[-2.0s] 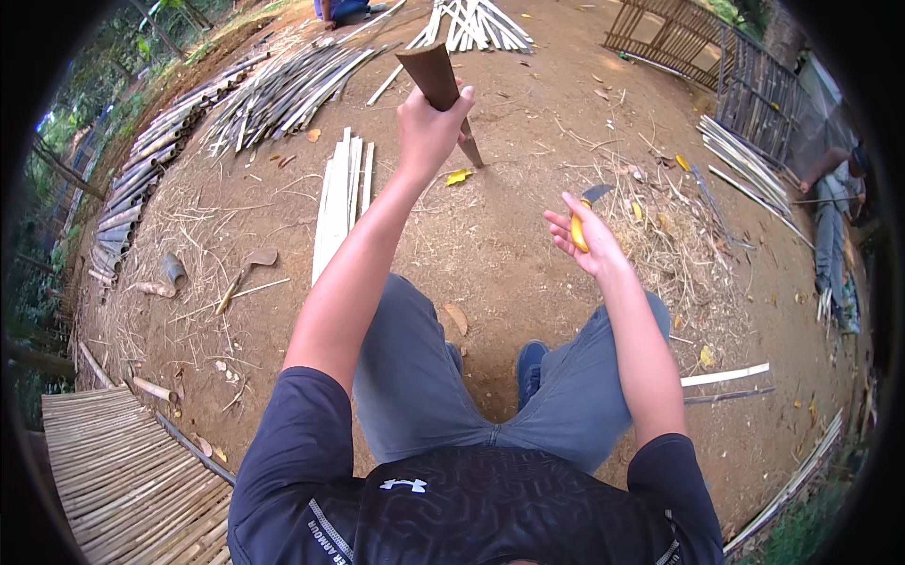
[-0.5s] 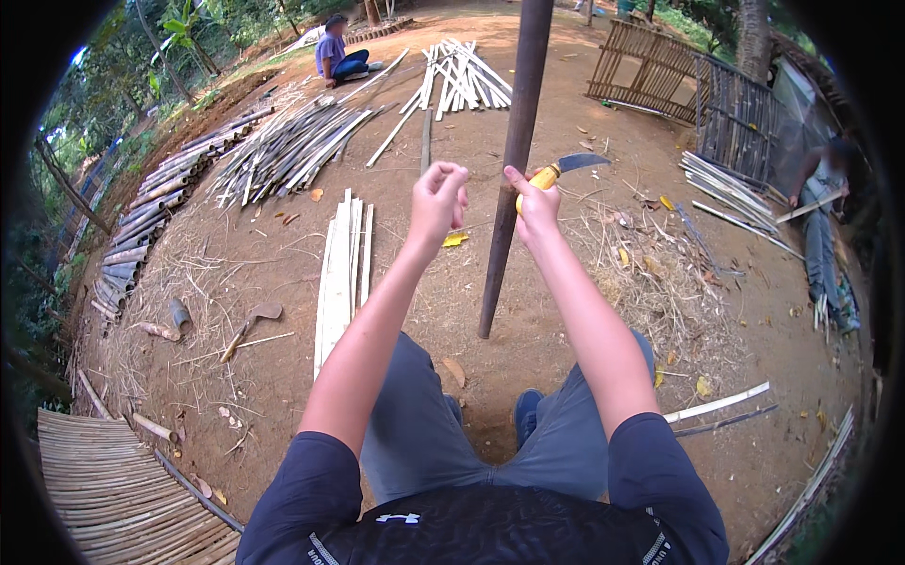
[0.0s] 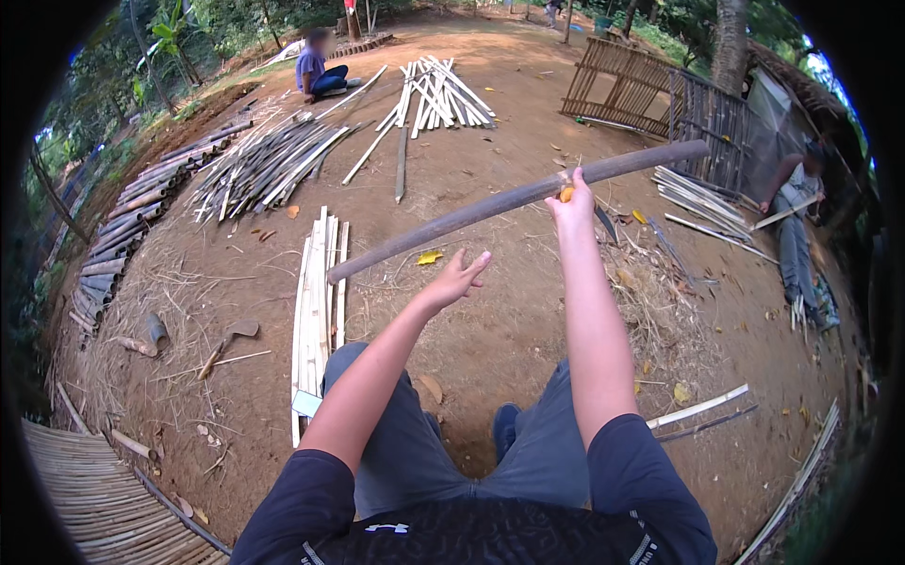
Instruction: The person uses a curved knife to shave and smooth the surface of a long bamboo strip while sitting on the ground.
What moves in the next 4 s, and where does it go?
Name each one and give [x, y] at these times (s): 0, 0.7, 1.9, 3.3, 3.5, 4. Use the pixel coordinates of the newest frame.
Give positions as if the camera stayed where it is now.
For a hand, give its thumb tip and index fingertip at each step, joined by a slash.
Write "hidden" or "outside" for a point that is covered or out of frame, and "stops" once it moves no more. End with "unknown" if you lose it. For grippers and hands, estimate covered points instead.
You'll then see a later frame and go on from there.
long brown bamboo strip: [516, 198] [372, 253] [375, 269] [388, 274] [394, 271] [371, 277]
curved knife with yellow handle: [568, 191] [491, 289] [451, 322] [472, 347] [492, 363] [445, 352]
left hand: [489, 255]/[462, 247] [337, 222]/[358, 232] [350, 232]/[356, 249] [353, 228]/[354, 248] [358, 224]/[359, 245] [344, 222]/[343, 245]
right hand: [577, 165]/[569, 168] [475, 266]/[472, 272] [453, 330]/[453, 342] [477, 356]/[476, 365] [487, 362]/[485, 370] [463, 363]/[462, 372]

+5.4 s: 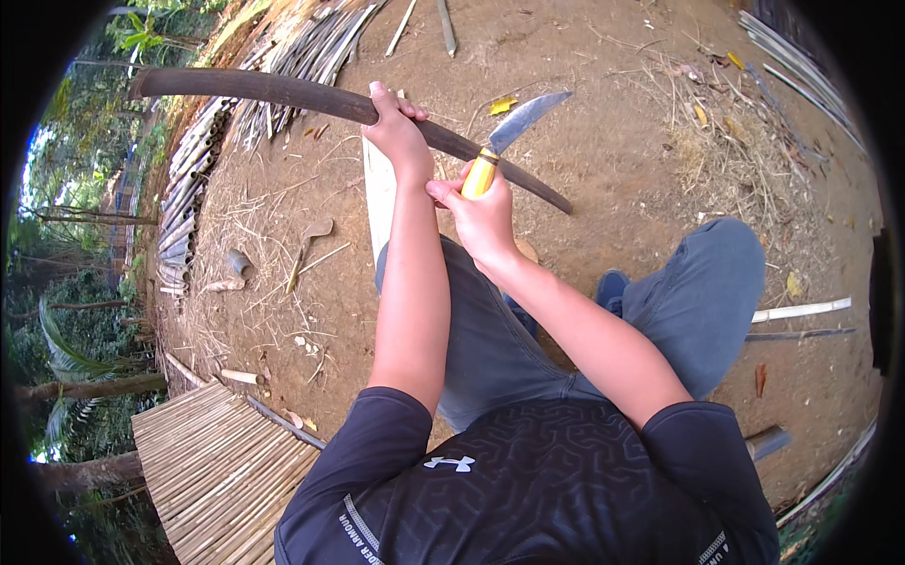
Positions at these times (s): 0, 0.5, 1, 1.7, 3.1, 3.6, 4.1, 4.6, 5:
long brown bamboo strip: [371, 112] [369, 112] [389, 89] [378, 95] [383, 120] [379, 128] [384, 114] [370, 123] [374, 114]
curved knife with yellow handle: [492, 150] [640, 142] [555, 121] [584, 123] [533, 216] [530, 223] [553, 203] [500, 184] [509, 163]
left hand: [373, 87]/[394, 103] [376, 87]/[395, 105] [370, 93]/[412, 90] [331, 109]/[368, 69] [311, 122]/[356, 95] [308, 127]/[349, 104] [319, 116]/[359, 88] [319, 123]/[354, 98] [322, 121]/[366, 94]
right hand: [430, 187]/[458, 174] [595, 153]/[610, 152] [520, 155]/[537, 146] [557, 133]/[565, 145] [536, 225]/[543, 227] [542, 231]/[539, 238] [548, 210]/[553, 216] [509, 198]/[517, 194] [525, 177]/[529, 176]

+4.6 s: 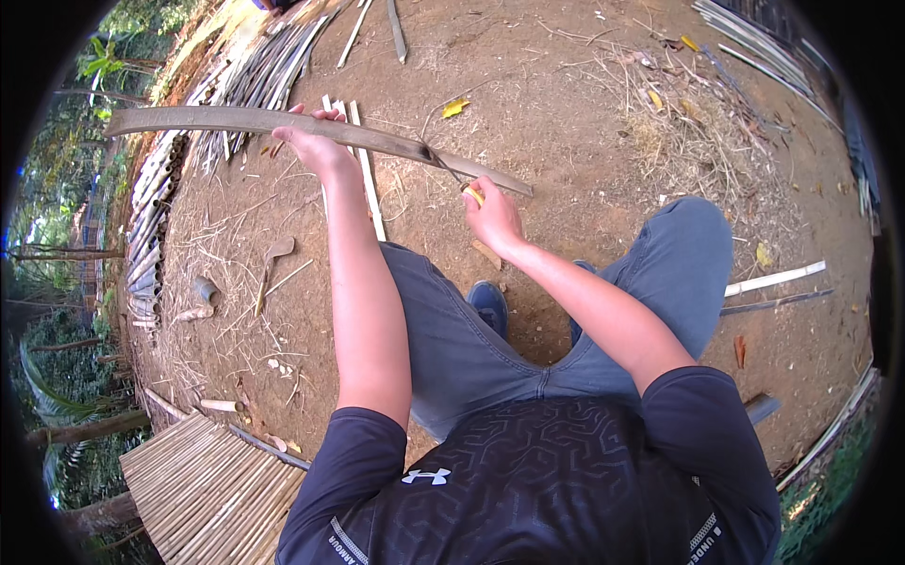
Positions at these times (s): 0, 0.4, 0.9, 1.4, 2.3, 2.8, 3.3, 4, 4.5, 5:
long brown bamboo strip: [325, 130] [328, 121] [340, 131] [318, 121] [334, 114] [344, 119] [365, 135] [363, 120] [353, 122] [349, 128]
curved knife with yellow handle: [461, 182] [469, 160] [508, 177] [482, 180] [519, 182] [492, 173] [481, 174] stops
left hand: [274, 134]/[308, 106] [276, 132]/[320, 101] [282, 142]/[332, 117] [305, 113]/[348, 110] [301, 106]/[345, 101] [287, 107]/[330, 102] [284, 105]/[320, 104] [289, 110]/[314, 89] [296, 119]/[323, 97] [292, 123]/[318, 99]
right hand: [470, 195]/[478, 191] [486, 173]/[489, 172] [507, 188]/[514, 192] [499, 196]/[506, 199] [516, 190]/[524, 198] [500, 186]/[508, 192] [495, 188]/[504, 193] [480, 184]/[492, 183] stops

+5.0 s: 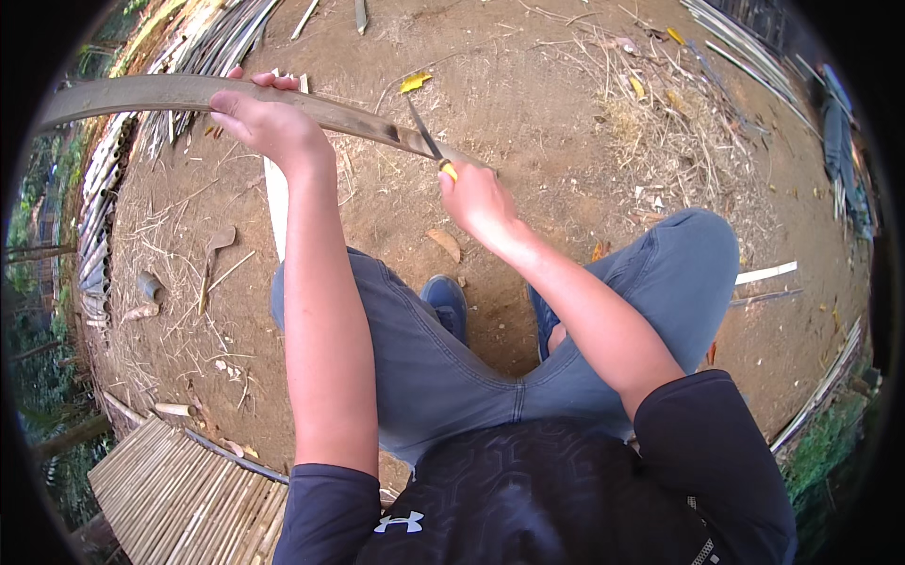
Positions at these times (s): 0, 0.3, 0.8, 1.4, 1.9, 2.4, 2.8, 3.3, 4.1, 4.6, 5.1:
curved knife with yellow handle: [441, 161] [421, 158] [424, 160] [471, 170] [476, 172] [469, 172] [505, 188] [479, 170] [436, 179] [420, 173] [441, 171]
left hand: [210, 100]/[248, 67] [203, 108]/[239, 74] [202, 118]/[233, 82] [203, 117]/[235, 84] [201, 118]/[236, 83] [208, 116]/[240, 84] [208, 113]/[241, 83] [201, 107]/[259, 62] [192, 116]/[258, 81] [188, 124]/[251, 90] [203, 111]/[257, 78]
right hand: [447, 171]/[456, 174] [441, 177]/[452, 181] [453, 182]/[458, 191] [469, 184]/[476, 186] [476, 189]/[477, 196] [492, 191]/[493, 203] [503, 198]/[505, 199] [485, 189]/[493, 182] [445, 199]/[450, 189] [427, 200]/[438, 174] [446, 198]/[456, 178]

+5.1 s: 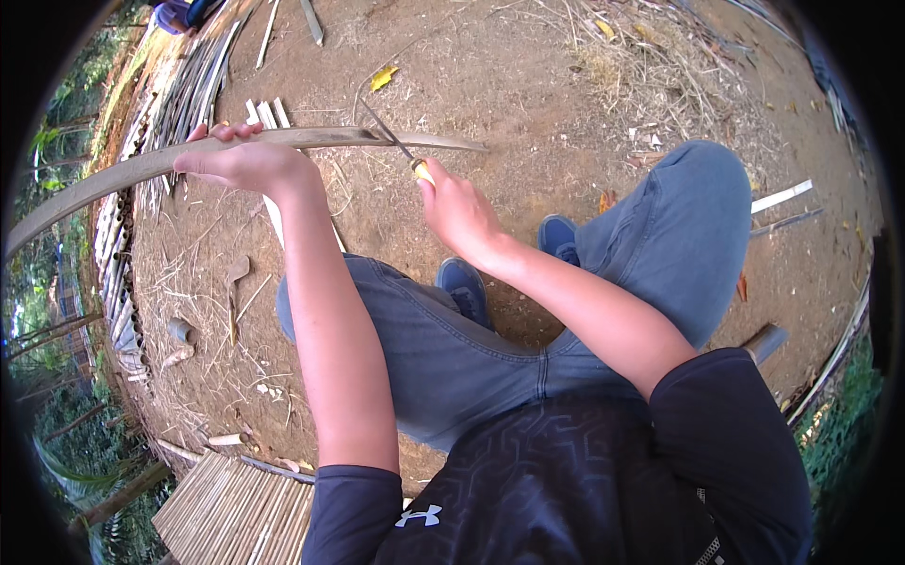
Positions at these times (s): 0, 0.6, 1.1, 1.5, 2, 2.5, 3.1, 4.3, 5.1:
long brown bamboo strip: [252, 143] [250, 132] [261, 136] [263, 144] [267, 141] [273, 138] stops
curved knife with yellow handle: [413, 161] [411, 158] [416, 162] [439, 163] [466, 169] [487, 174] [472, 167] [471, 192] [473, 197]
left hand: [168, 176]/[210, 130] [176, 170]/[226, 108] [166, 193]/[218, 131] [166, 198]/[215, 137] [167, 198]/[216, 127] [164, 196]/[214, 126] [161, 204]/[208, 137] [162, 206]/[221, 124] [162, 206]/[222, 123]
right hand: [423, 187]/[430, 164] [437, 179]/[443, 173] [438, 185]/[445, 172] [438, 184]/[446, 168] [463, 184]/[469, 175] [473, 182]/[477, 182] [458, 183]/[465, 175] [480, 212]/[489, 211] [488, 209]/[493, 213]

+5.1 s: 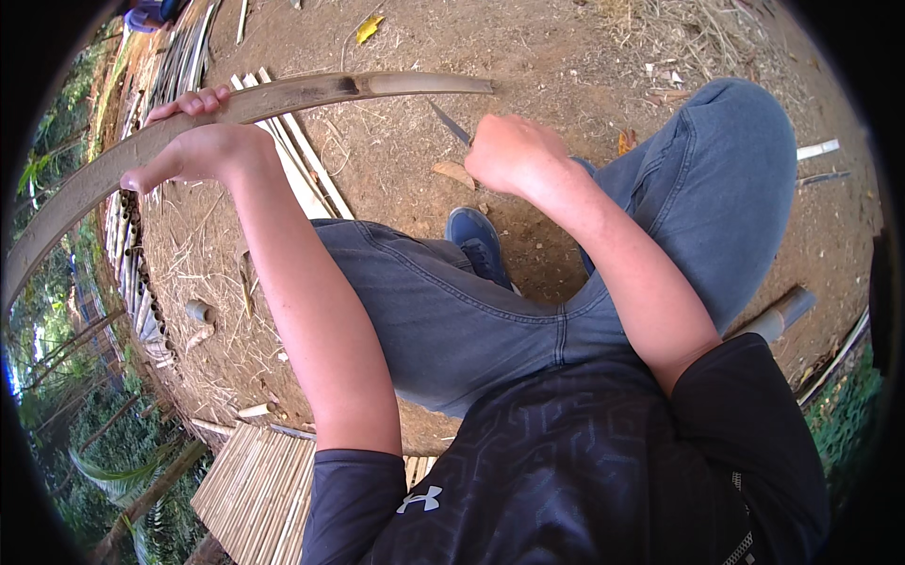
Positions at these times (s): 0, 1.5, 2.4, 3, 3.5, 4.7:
long brown bamboo strip: [226, 110] [225, 111] [229, 109] [211, 133] [209, 62] [249, 67]
curved knife with yellow handle: [471, 143] [455, 115] [458, 99] [431, 91] hidden [435, 35]
left hand: [130, 217]/[174, 116] [127, 206]/[174, 116] [131, 217]/[175, 120] [142, 206]/[177, 136] [178, 46]/[224, 43] [164, 91]/[219, 60]
right hand: [489, 155]/[497, 158] [474, 135]/[481, 145] [455, 119]/[463, 116] [449, 104]/[458, 102] unknown

